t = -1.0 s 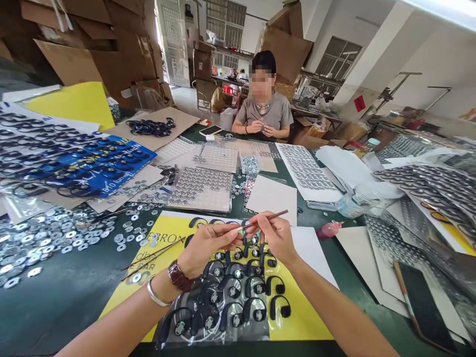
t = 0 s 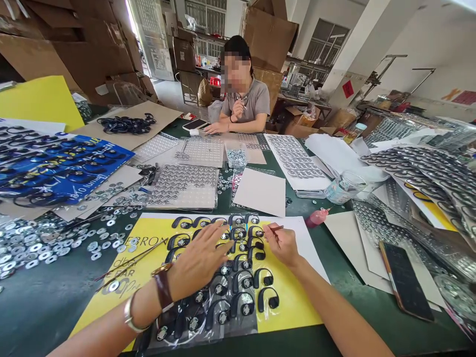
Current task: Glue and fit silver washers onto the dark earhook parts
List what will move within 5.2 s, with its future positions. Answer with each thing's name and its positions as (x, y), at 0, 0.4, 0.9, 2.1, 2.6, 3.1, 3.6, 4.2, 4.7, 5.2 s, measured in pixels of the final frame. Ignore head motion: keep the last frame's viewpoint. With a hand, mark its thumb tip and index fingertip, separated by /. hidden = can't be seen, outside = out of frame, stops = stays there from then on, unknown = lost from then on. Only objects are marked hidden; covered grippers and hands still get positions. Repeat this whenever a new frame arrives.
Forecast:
brown tweezers: (272, 229) (274, 219) (226, 178) (281, 238) (279, 241) (275, 238) (273, 244) (272, 235) (272, 219) (207, 181)
silver washer: hidden hidden (215, 185) (263, 242) (264, 243) (264, 242) (263, 244) (261, 243) hidden hidden
left hand: (225, 253)/(235, 243) (260, 245)/(262, 235) (255, 255)/(257, 233) (150, 243)/(156, 226) (244, 255)/(252, 244) (255, 256)/(258, 244) (257, 254)/(259, 244) (255, 257)/(260, 249) (260, 269)/(258, 250) (194, 225)/(194, 211)
right hand: (265, 228)/(265, 239) (267, 216)/(266, 226) (217, 177)/(217, 184) (272, 238)/(269, 248) (272, 239)/(270, 252) (268, 237)/(266, 248) (267, 240)/(265, 249) (264, 234)/(264, 242) (265, 214)/(262, 219) (199, 177)/(202, 186)

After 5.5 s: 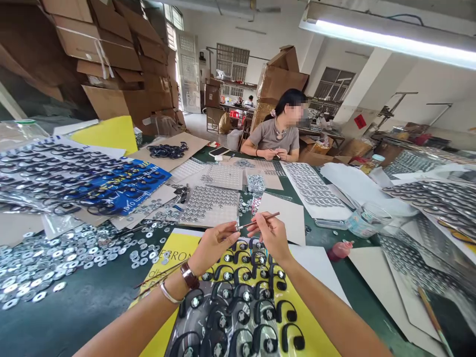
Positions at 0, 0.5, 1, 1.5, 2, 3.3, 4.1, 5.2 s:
brown tweezers: (260, 220) (314, 272) (303, 279) (296, 278) (268, 220) (283, 288) (327, 320) (318, 315)
silver washer: (238, 228) (287, 280) (285, 282) (284, 283) hidden hidden (287, 281) (287, 281)
silver washer: hidden hidden hidden hidden hidden (251, 279) (291, 311) (291, 312)
left hand: (239, 234)/(239, 225) (218, 259)/(216, 251) (236, 278)/(243, 266) (285, 303)/(286, 290) (283, 322)/(286, 292) (255, 284)/(257, 277) (192, 269)/(204, 248) (291, 330)/(293, 313)
right hand: (259, 213)/(252, 220) (308, 268)/(300, 279) (297, 278)/(296, 291) (290, 274)/(290, 284) (264, 215)/(259, 220) (277, 289)/(266, 288) (322, 317)/(310, 321) (311, 314)/(307, 322)

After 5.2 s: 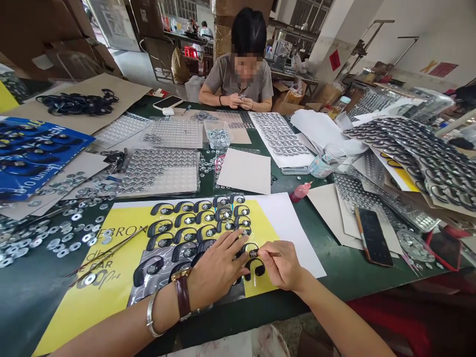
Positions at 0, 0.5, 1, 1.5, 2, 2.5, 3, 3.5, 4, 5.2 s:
brown tweezers: (269, 254) (270, 233) (190, 172) (173, 178) (282, 260) (289, 286) (283, 288) (281, 282) (281, 270) (277, 285)
silver washer: hidden hidden hidden (160, 188) (246, 261) (261, 271) stops
left hand: (247, 270)/(250, 256) (250, 271)/(255, 256) (243, 291)/(243, 261) (161, 248)/(168, 230) (216, 288)/(221, 281) (140, 260)/(140, 233) (227, 283)/(239, 269) (249, 295)/(259, 281) (253, 292)/(261, 271) (255, 297)/(258, 274)
right hand: (263, 255)/(260, 261) (268, 227)/(264, 240) (183, 168)/(188, 182) (165, 171)/(168, 187) (275, 254)/(263, 259) (283, 281)/(274, 286) (274, 283)/(268, 288) (272, 276)/(267, 284) (273, 266)/(270, 274) (266, 276)/(265, 286)

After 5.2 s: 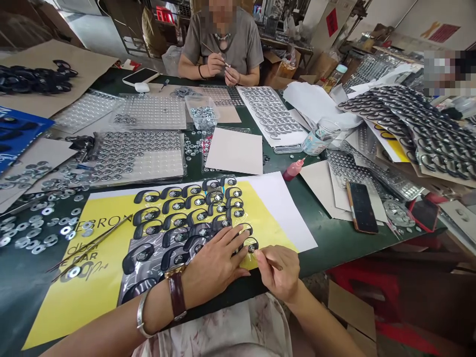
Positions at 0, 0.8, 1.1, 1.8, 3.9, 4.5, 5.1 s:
brown tweezers: (269, 261) (316, 201) (301, 204) hidden hidden hidden hidden
red glue bottle: (293, 170) (293, 170) (293, 170) hidden (301, 211) (212, 165) (128, 166)
long thin wooden stick: (95, 241) (95, 241) (95, 241) (102, 245) hidden outside (117, 215)
left hand: (248, 273)/(251, 252) (271, 271)/(255, 256) (170, 255)/(178, 235) (75, 256)/(89, 254) unknown
right hand: (258, 254)/(257, 263) (304, 199)/(309, 209) (299, 203)/(304, 198) (277, 165)/(276, 170) (301, 202)/(294, 202) (200, 173)/(208, 163) (131, 168)/(140, 177)

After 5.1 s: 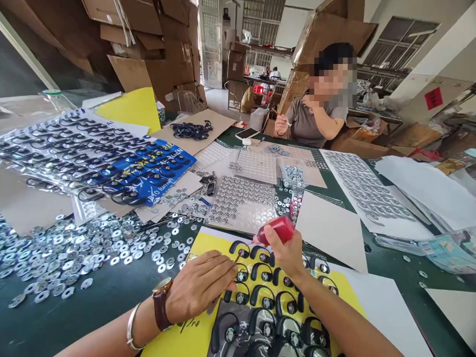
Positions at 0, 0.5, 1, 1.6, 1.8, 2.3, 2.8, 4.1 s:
red glue bottle: (274, 232) (263, 245) (259, 246) (258, 249) (259, 249) (257, 252) (263, 249) (263, 251)
left hand: (234, 285)/(240, 271) (237, 285)/(242, 275) (238, 286)/(241, 276) (239, 288)/(242, 276) (237, 288)/(241, 275) (238, 287)/(242, 276) (238, 286)/(242, 275) (231, 274)/(238, 269)
right hand: (266, 228)/(262, 234) (250, 247)/(252, 242) (248, 248)/(251, 245) (248, 249)/(250, 247) (248, 248)/(251, 245) (245, 253)/(250, 244) (250, 248)/(254, 245) (250, 250)/(253, 248)

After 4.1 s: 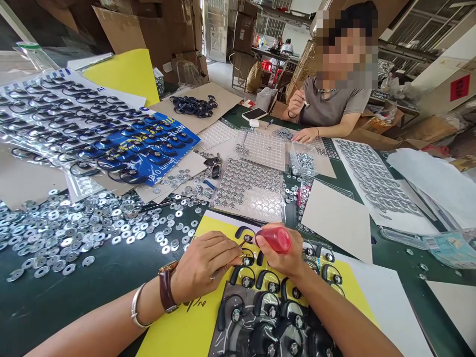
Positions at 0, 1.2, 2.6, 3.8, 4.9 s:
red glue bottle: (274, 239) (287, 220) (282, 261) (283, 262) (286, 267)
long thin wooden stick: (238, 248) (226, 245) (242, 279) stops
left hand: (239, 260)/(246, 256) (233, 247)/(239, 246) (249, 310)/(252, 299) (248, 305)/(254, 297) (245, 302)/(253, 294)
right hand: (259, 237)/(262, 235) (275, 220)/(271, 222) (267, 264)/(268, 251) (270, 261)/(270, 253) (271, 265)/(272, 257)

